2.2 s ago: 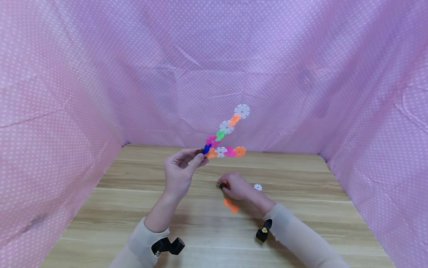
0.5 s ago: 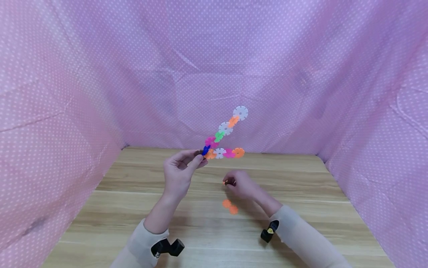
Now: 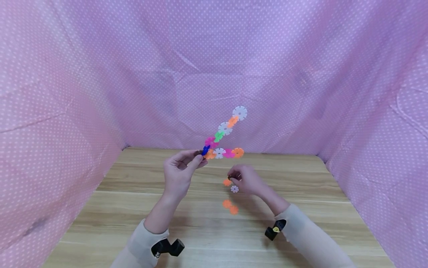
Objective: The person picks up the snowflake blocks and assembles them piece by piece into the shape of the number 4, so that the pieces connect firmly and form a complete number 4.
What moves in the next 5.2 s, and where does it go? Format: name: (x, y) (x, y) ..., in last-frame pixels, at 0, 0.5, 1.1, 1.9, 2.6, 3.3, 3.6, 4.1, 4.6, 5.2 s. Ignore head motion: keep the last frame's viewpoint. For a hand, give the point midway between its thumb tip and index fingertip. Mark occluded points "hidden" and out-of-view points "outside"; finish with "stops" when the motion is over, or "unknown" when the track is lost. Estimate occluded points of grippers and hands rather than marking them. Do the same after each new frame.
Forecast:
brown snowflake block: (231, 176) (234, 171) (241, 162) (249, 152) (246, 150) (246, 152) (246, 152) (246, 153) (243, 156) (243, 157)
left hand: (199, 157) (198, 156) (198, 155) (199, 156) (196, 155) (198, 156) (200, 157) (202, 154) (213, 155) (212, 157)
right hand: (227, 180) (232, 174) (239, 163) (248, 153) (248, 152) (246, 154) (247, 154) (247, 156) (244, 159) (244, 162)

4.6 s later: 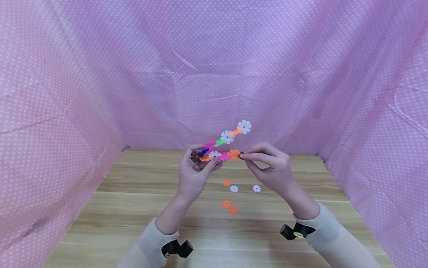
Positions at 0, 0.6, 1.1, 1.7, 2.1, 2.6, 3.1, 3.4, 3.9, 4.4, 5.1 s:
multicolored snowflake block assembly: (218, 146) (219, 148) (219, 148) (221, 151) (222, 155) (210, 158) (213, 161) stops
brown snowflake block: (241, 156) (241, 157) (240, 156) (242, 156) (243, 159) (242, 162) stops
left hand: (211, 155) (211, 157) (210, 157) (212, 159) (216, 163) (224, 170) stops
right hand: (242, 158) (242, 161) (241, 161) (244, 162) (245, 164) (243, 165) (243, 169) (245, 171) (247, 171) (248, 169) (246, 168)

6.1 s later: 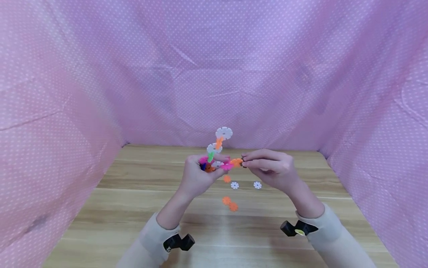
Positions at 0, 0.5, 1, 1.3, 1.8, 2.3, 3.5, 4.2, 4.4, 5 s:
multicolored snowflake block assembly: (214, 159) (221, 151) (215, 148) (214, 147) (212, 146) (211, 146) (213, 148) (215, 148) stops
brown snowflake block: (244, 161) (247, 160) (243, 158) stops
white snowflake block: (257, 185) (257, 185) (257, 185) (257, 185) (257, 185) (256, 182) (252, 149) (251, 151) (249, 152) (249, 148)
left hand: (228, 166) (221, 157) (214, 151) (213, 151) (211, 150) (210, 151) (211, 154) (212, 154) (213, 154) (215, 157)
right hand: (244, 166) (247, 161) (250, 157) (256, 166) (255, 178) (255, 184) (254, 154) (253, 154) stops

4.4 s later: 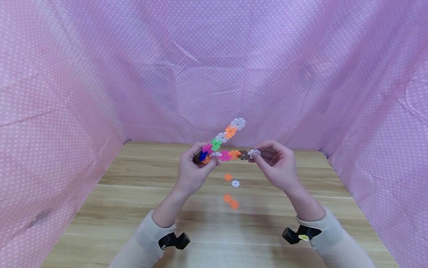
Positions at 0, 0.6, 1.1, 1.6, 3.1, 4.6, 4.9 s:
multicolored snowflake block assembly: (217, 147) (219, 149) (218, 148) (219, 145) (211, 158) (201, 159) (202, 159)
brown snowflake block: (244, 155) (244, 154) (243, 153) (244, 141) (229, 136) (214, 134) (213, 136)
white snowflake block: (254, 154) (254, 151) (252, 149) (252, 133) (230, 126) (213, 124) (213, 127)
white snowflake block: (235, 183) (235, 183) (235, 183) (235, 183) (235, 183) (236, 181) (238, 158)
right hand: (254, 154) (253, 153) (251, 152) (251, 130) (234, 129) (235, 182) (236, 159)

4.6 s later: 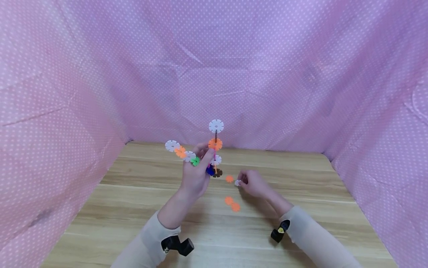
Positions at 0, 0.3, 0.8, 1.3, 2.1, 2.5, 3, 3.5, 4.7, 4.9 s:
brown snowflake block: (216, 136) (216, 137) (219, 139) (219, 140) (222, 142) (223, 143) (216, 141) stops
white snowflake block: (216, 126) (215, 128) (218, 130) (218, 132) (222, 135) (224, 136) (216, 132) stops
white snowflake block: (238, 182) (240, 160) (235, 148) (231, 148) (231, 150) (231, 151) (226, 150) stops
orange snowflake block: (230, 179) (230, 179) (230, 179) (230, 179) (230, 179) (230, 179) (230, 179) (230, 179) (236, 166) (240, 157)
left hand: (212, 148) (213, 150) (217, 150) (216, 151) (219, 154) (220, 155) (213, 151) stops
right hand: (237, 184) (238, 161) (237, 149) (233, 151) (230, 154) (230, 155) (233, 157) (228, 174) (233, 169) (236, 159)

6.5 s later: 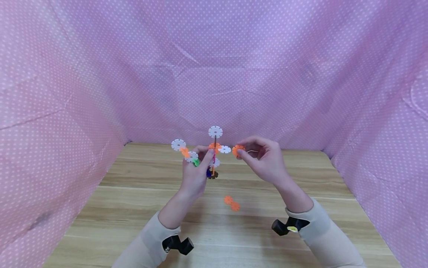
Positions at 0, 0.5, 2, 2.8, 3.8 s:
multicolored snowflake block assembly: (203, 161) (203, 162) (210, 162) (212, 154) (217, 146)
brown snowflake block: (215, 140) (216, 141) (228, 149) (240, 142) (246, 146)
white snowflake block: (215, 132) (217, 133) (233, 142) (248, 137) (255, 144)
white snowflake block: (225, 150) (226, 151) (232, 158) (238, 154) (238, 154)
orange snowflake block: (237, 150) (235, 151) (239, 160) (243, 159) (240, 162)
left hand: (211, 152) (212, 153) (220, 156) (212, 152) (231, 155)
right hand: (237, 150) (234, 151) (235, 161) (241, 158) (238, 162)

